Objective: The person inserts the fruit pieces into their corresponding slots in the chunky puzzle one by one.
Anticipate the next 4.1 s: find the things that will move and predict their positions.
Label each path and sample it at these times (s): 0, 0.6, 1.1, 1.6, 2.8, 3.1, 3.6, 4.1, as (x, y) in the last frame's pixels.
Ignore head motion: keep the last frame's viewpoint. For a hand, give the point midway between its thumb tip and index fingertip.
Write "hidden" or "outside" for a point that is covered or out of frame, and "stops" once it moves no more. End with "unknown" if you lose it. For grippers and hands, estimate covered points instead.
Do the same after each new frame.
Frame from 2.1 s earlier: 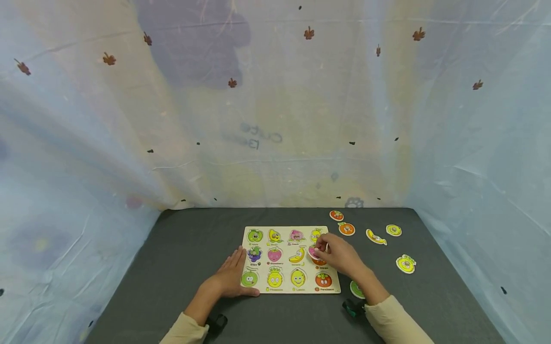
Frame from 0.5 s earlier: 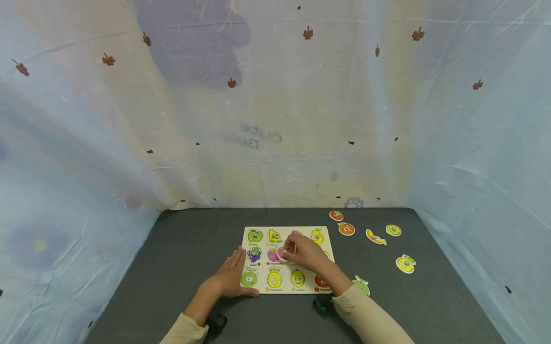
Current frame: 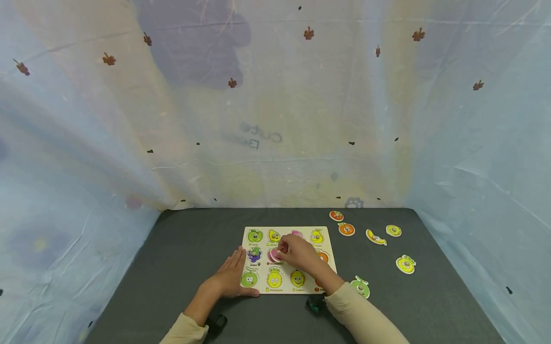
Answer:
right hand: (274, 255) (271, 255) (271, 256) (271, 256) (295, 247) (304, 247) (320, 247) (336, 245)

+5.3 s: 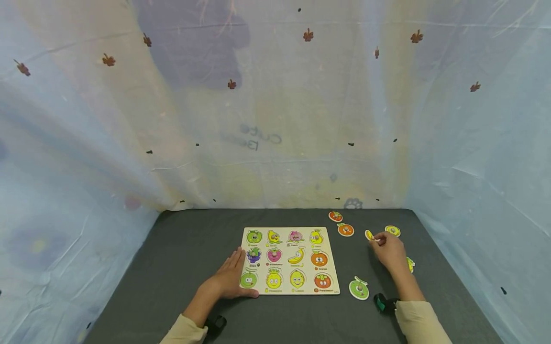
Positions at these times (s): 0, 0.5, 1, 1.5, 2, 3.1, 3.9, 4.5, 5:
yellow banana puzzle piece: (373, 239) (372, 238) (371, 238) (371, 237) (371, 237) (356, 236) (337, 241) (324, 245) (313, 252)
right hand: (372, 242) (374, 239) (373, 240) (371, 241) (371, 241) (357, 238) (338, 242) (323, 247) (313, 251)

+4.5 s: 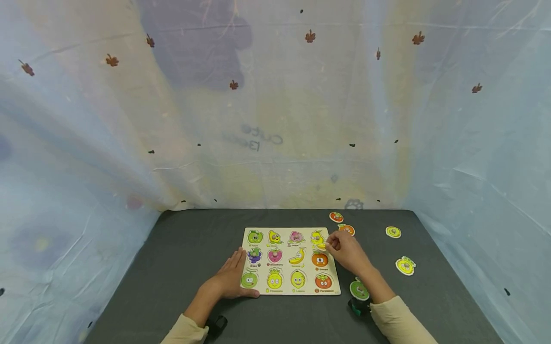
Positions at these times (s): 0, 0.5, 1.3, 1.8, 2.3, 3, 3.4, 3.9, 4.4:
yellow banana puzzle piece: (325, 246) (314, 252) (299, 259) stops
right hand: (324, 247) (314, 252) (301, 257) (298, 260) (296, 259) (296, 259) (297, 260) (304, 259) (318, 254)

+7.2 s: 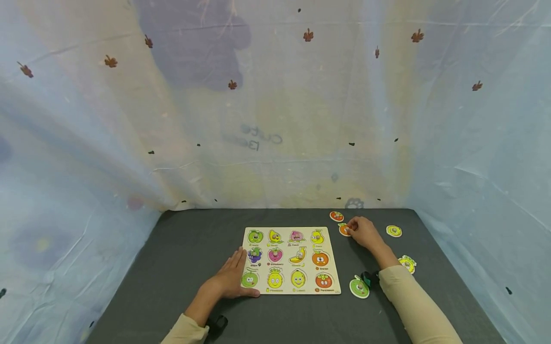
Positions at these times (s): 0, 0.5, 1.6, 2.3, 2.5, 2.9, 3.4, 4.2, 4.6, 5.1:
orange fruit puzzle piece: (346, 229) (346, 230) (342, 232) (337, 237) (335, 239) (333, 243) (329, 247) (322, 258) stops
right hand: (345, 230) (345, 231) (342, 234) (335, 238) (333, 241) (331, 245) (328, 250) (322, 260) stops

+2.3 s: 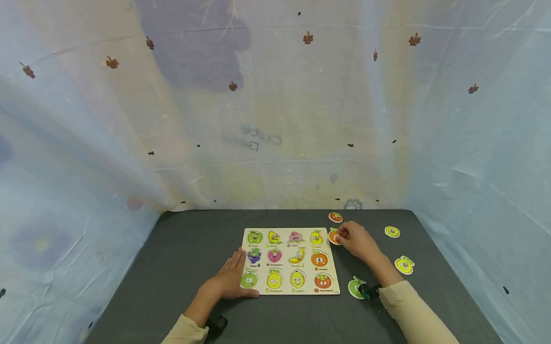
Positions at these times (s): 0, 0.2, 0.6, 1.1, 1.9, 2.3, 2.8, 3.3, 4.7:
orange fruit puzzle piece: (336, 237) (334, 239) (332, 243) (328, 247) (321, 258) stops
right hand: (334, 239) (333, 241) (330, 245) (327, 250) (321, 260) (318, 261) (317, 261) (317, 261) (327, 267)

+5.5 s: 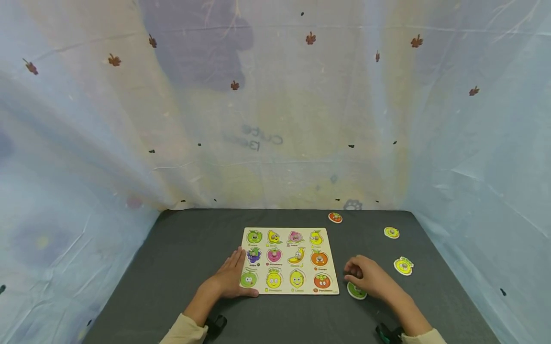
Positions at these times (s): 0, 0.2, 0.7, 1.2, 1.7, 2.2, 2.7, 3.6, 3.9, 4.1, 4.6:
green guava puzzle piece: (356, 290) (356, 290) (356, 290) (357, 289) (357, 289) (355, 286) (353, 284) (341, 274) (326, 272) (317, 270) (299, 268)
right hand: (342, 279) (344, 282) (348, 288) (352, 290) (353, 291) (353, 289) (350, 287) (337, 277) (323, 273) (315, 272) (296, 270)

